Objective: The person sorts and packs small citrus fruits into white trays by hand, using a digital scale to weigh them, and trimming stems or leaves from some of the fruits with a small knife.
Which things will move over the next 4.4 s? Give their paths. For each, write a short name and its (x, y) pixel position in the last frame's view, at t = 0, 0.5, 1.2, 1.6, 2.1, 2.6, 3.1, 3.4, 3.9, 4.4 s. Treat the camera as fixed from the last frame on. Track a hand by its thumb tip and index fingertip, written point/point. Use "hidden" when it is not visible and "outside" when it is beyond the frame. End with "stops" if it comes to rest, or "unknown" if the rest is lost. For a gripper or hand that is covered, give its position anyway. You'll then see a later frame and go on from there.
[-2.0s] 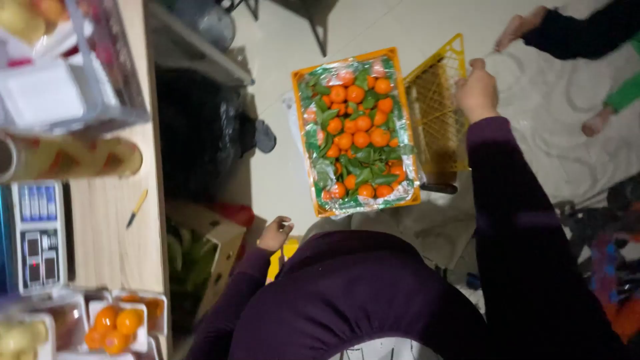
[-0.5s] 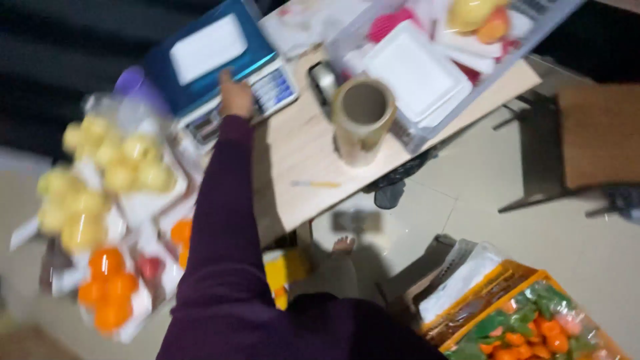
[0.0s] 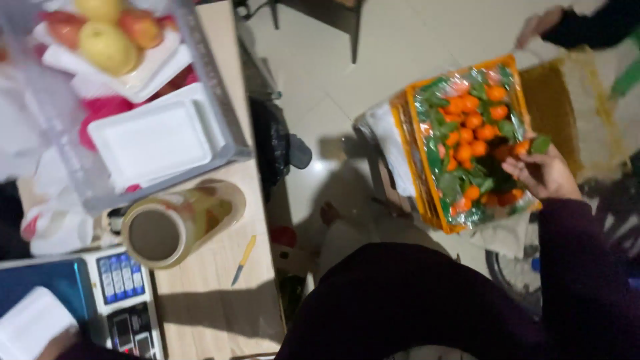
white foam tray: (35, 325) (204, 276) (486, 193) (499, 210) (503, 212) (476, 219) (487, 229) (488, 224) (475, 232) (484, 232)
mandarin with a leaf: (520, 149) (575, 132) (509, 189) (489, 195) (494, 197) (456, 208) (465, 220) (465, 214) (452, 225) (460, 225)
round leafless mandarin: hidden hidden hidden hidden hidden hidden hidden (507, 139) (484, 122) (502, 150)
right hand: (524, 162)/(528, 136) (601, 146)/(570, 120) (519, 193)/(501, 167) (494, 193)/(482, 176) (501, 193)/(480, 184) (511, 128)/(506, 123) (483, 141)/(496, 125) (516, 142)/(518, 127) (496, 138)/(497, 124) (502, 167)/(508, 139)

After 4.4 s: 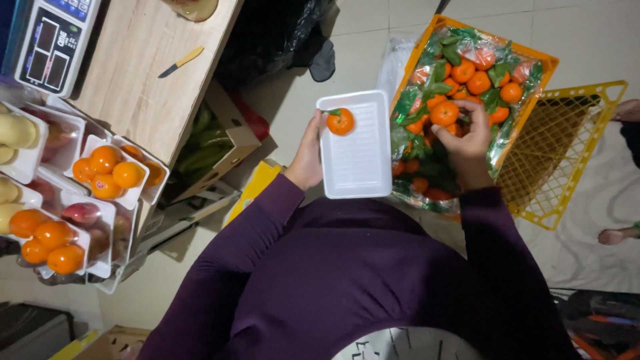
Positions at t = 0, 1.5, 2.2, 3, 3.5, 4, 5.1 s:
white foam tray: (355, 145) (368, 150) (370, 154) (337, 152) (379, 141) (387, 138) (352, 153)
mandarin with a leaf: (340, 122) (350, 126) (355, 126) (315, 131) (361, 116) (371, 114) (333, 126)
round leafless mandarin: (444, 113) (380, 124) (385, 125) (345, 128) (393, 116) (406, 107) (364, 122)
mandarin with a short leaf: hidden hidden hidden (436, 107) (444, 123) (371, 147) (338, 156)
left hand: (324, 106)/(355, 112) (355, 109)/(320, 125) (344, 109)/(353, 122) (296, 110)/(342, 121) (337, 91)/(377, 104) (351, 92)/(393, 108) (313, 108)/(351, 118)
right hand: (432, 130)/(457, 106) (441, 121)/(453, 102) (379, 143)/(386, 113) (430, 114)/(443, 101) (446, 131)/(457, 106) (378, 141)/(383, 130) (452, 124)/(453, 115)

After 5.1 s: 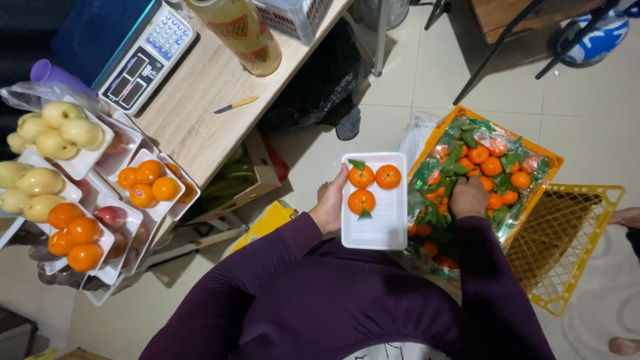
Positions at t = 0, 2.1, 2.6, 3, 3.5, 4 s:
white foam tray: (374, 201) (165, 84) (189, 95) stops
mandarin with a leaf: (361, 176) (160, 80) (173, 89) stops
round leafless mandarin: (388, 177) (174, 71) (187, 81) stops
mandarin with a short leaf: (361, 202) (169, 94) (181, 104) stops
left hand: (348, 158)/(376, 172) (139, 71)/(156, 80) (139, 82)/(145, 86) outside outside outside

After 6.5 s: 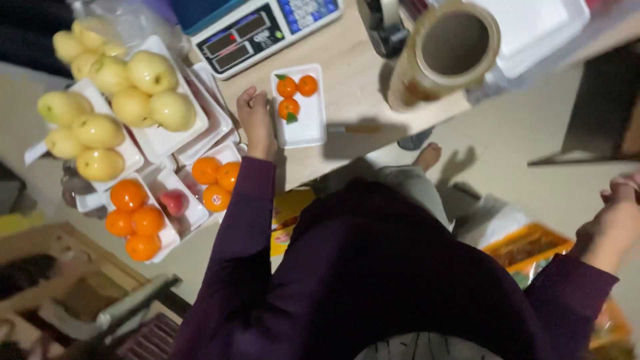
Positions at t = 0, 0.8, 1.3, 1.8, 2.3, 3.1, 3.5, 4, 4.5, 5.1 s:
white foam tray: (299, 106) (303, 111) (297, 101) (323, 120) (314, 118) stops
mandarin with a leaf: (287, 87) (290, 90) (286, 84) (315, 106) (309, 109) (296, 105) stops
round leafless mandarin: (307, 85) (306, 87) (301, 78) (329, 96) (318, 97) stops
mandarin with a short leaf: (289, 109) (291, 110) (287, 103) (319, 121) (325, 145) stops
small mandarin: hidden hidden hidden hidden (492, 333) (488, 252) (380, 177) (355, 161) (287, 117) (312, 126)
small mandarin: hidden hidden hidden hidden hidden (504, 280) (411, 185) (377, 162) (368, 123) (366, 130)
green citrus leaf: hidden hidden hidden hidden hidden (464, 263) (381, 204) (358, 164) (335, 125) (335, 132)
left hand: (263, 94)/(255, 90) (284, 82)/(287, 99) (291, 72)/(269, 86) (322, 94)/(319, 104) (315, 95)/(310, 103) (442, 237)/(458, 208) (396, 185)/(393, 171) (366, 165)/(361, 154) (295, 116)/(299, 105) (313, 129)/(306, 117)
right hand: (620, 195)/(632, 190) outside/(516, 359) (485, 298)/(489, 300) outside/(522, 350) (505, 327)/(505, 330) (508, 278)/(511, 276) (398, 190)/(397, 177) (368, 168)/(368, 160) (359, 107)/(355, 114) (359, 117)/(356, 115)

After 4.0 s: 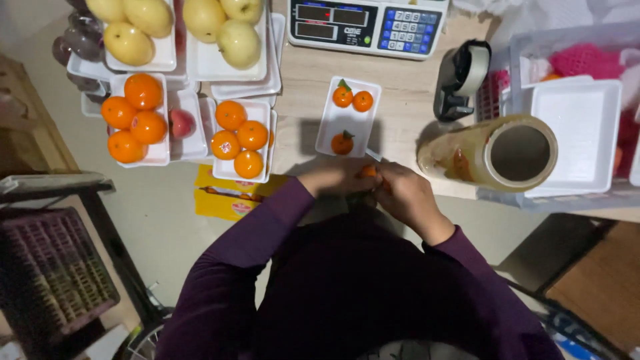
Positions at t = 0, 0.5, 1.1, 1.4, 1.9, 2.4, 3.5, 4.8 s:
small mandarin: (369, 172) (335, 100) (342, 120) stops
small mandarin: (386, 183) (371, 146) (368, 142) (352, 125) (336, 127) (335, 125) (336, 128) (393, 127)
green citrus leaf: (371, 176) (370, 132) (363, 136) (372, 144) (350, 127) (348, 141) (350, 142) (375, 165)
left hand: (378, 181)/(376, 169) (343, 103)/(348, 95) (340, 123)/(341, 108) (378, 128)/(376, 124) (362, 134)/(361, 133) (356, 134)/(358, 134) (357, 126)/(355, 138) (375, 156)/(364, 163)
right hand: (376, 184)/(379, 177) (400, 129)/(392, 132) (391, 137)/(389, 133) (374, 139)/(380, 121) (368, 141)/(371, 124) (371, 143)/(373, 125) (377, 142)/(379, 124) (384, 184)/(387, 167)

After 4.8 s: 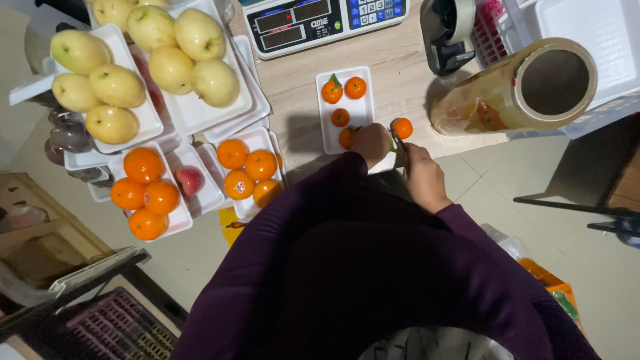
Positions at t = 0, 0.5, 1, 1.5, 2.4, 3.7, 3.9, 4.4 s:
small mandarin: (401, 128) (401, 128) (401, 128) (401, 128) (401, 128) (401, 128) (409, 91) (329, 120)
small yellow-handled knife: (400, 148) (404, 158) (404, 159) (403, 154) (399, 143) (414, 120) (398, 100) (353, 95)
green citrus leaf: (391, 148) hidden hidden hidden hidden hidden hidden (292, 87)
left hand: (388, 140)/(379, 151) (393, 145)/(388, 156) (394, 146)/(390, 156) (395, 151)/(390, 158) (395, 133)/(392, 147) (335, 100)/(328, 103) (311, 104)/(296, 97) (365, 146)/(346, 137)
right hand: (409, 165)/(406, 147) (413, 177)/(408, 158) (413, 177)/(408, 164) (411, 169)/(407, 158) (408, 159)/(406, 153) (417, 133)/(424, 116) (407, 115)/(412, 87) (359, 119)/(360, 98)

